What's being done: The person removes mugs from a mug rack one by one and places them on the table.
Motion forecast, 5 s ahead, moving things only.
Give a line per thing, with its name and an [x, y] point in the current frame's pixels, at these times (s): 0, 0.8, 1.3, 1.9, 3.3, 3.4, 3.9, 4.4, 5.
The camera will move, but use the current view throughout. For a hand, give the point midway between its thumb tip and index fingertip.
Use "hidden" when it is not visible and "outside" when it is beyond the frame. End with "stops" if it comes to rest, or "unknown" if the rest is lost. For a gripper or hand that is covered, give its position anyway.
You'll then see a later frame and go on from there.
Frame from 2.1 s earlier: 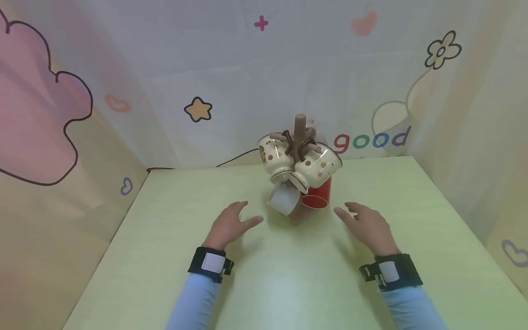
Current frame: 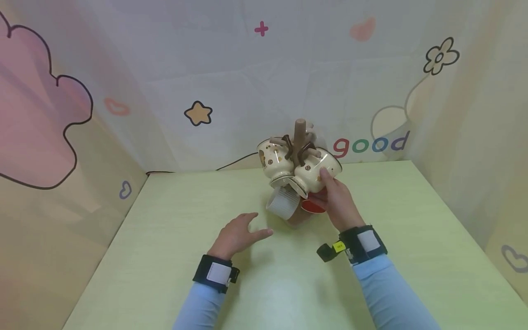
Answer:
cream patterned mug with brown handle: [317, 171] [324, 170] [332, 174] [329, 190] [300, 226] [298, 227] [295, 230] [295, 232] [283, 235]
right hand: [319, 170] [328, 168] [334, 172] [334, 186] [303, 222] [301, 224] [300, 226] [299, 228] [307, 227]

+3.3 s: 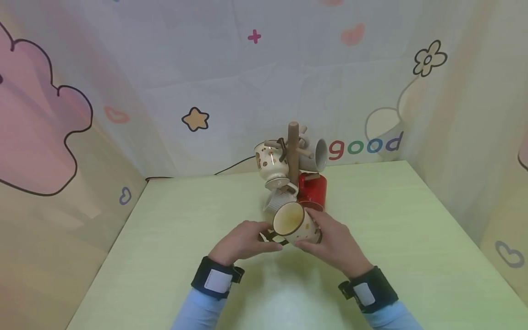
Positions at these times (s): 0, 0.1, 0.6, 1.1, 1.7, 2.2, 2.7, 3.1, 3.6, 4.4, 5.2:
cream patterned mug with brown handle: [297, 226] [295, 228] [292, 230] [291, 232] [279, 237] [252, 230] [220, 220] [198, 215] [179, 213] [172, 211] [171, 210]
left hand: [284, 236] [283, 240] [283, 244] [282, 243] [269, 244] [245, 238] [219, 229] [200, 224] [185, 222] [178, 220] [177, 218]
right hand: [299, 223] [297, 224] [296, 226] [296, 229] [303, 228] [321, 232] [329, 231] unknown

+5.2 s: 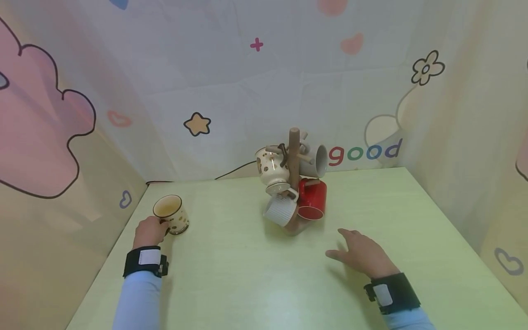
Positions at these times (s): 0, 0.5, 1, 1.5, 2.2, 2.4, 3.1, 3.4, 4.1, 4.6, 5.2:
left hand: [177, 222] [176, 224] [174, 225] [199, 217] [241, 210] [247, 206] [258, 179] [266, 159] [275, 153] stops

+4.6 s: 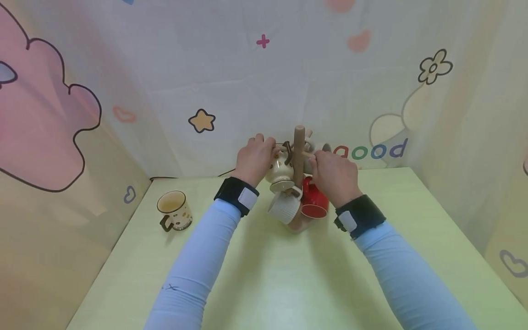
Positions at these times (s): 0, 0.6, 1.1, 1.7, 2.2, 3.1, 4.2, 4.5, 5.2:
cream patterned mug with brown handle: [279, 167] [282, 170] [284, 172] [291, 177] [300, 180] [291, 177] [288, 176] [289, 176] [299, 173]
left hand: [279, 151] [279, 153] [282, 155] [286, 156] [291, 167] [276, 141] [290, 137] [287, 139] [282, 143]
right hand: [315, 166] [317, 160] [320, 155] [321, 147] [320, 143] [301, 161] [295, 165] [298, 165] [312, 158]

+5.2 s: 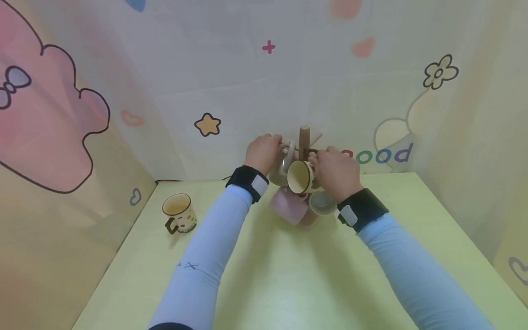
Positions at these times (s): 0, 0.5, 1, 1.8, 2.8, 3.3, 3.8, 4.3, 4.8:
cream patterned mug with brown handle: [303, 177] [308, 176] [311, 174] [315, 173] stops
left hand: [286, 147] [284, 149] [283, 151] [284, 153] [280, 152] [272, 158] [256, 182] [260, 219] [262, 230]
right hand: [316, 162] [320, 160] [321, 157] [322, 153] [321, 152] [327, 150] [342, 165] [328, 176] [319, 175]

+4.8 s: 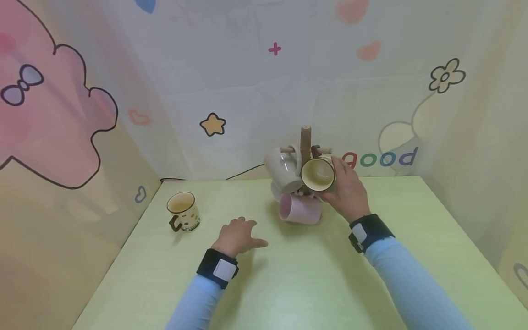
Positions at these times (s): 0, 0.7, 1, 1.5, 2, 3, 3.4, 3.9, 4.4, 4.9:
cream patterned mug with brown handle: [319, 172] [318, 173] [320, 171] [332, 171] [350, 182] [338, 231] [318, 254] [310, 267] [309, 268] [302, 262]
left hand: [265, 230] [264, 232] [264, 234] [266, 235] [266, 237] [275, 237] [288, 232] [297, 253] [291, 257] [288, 258]
right hand: [322, 176] [320, 177] [323, 175] [335, 173] [347, 183] [337, 222] [318, 241] [310, 252] [310, 250] [313, 243]

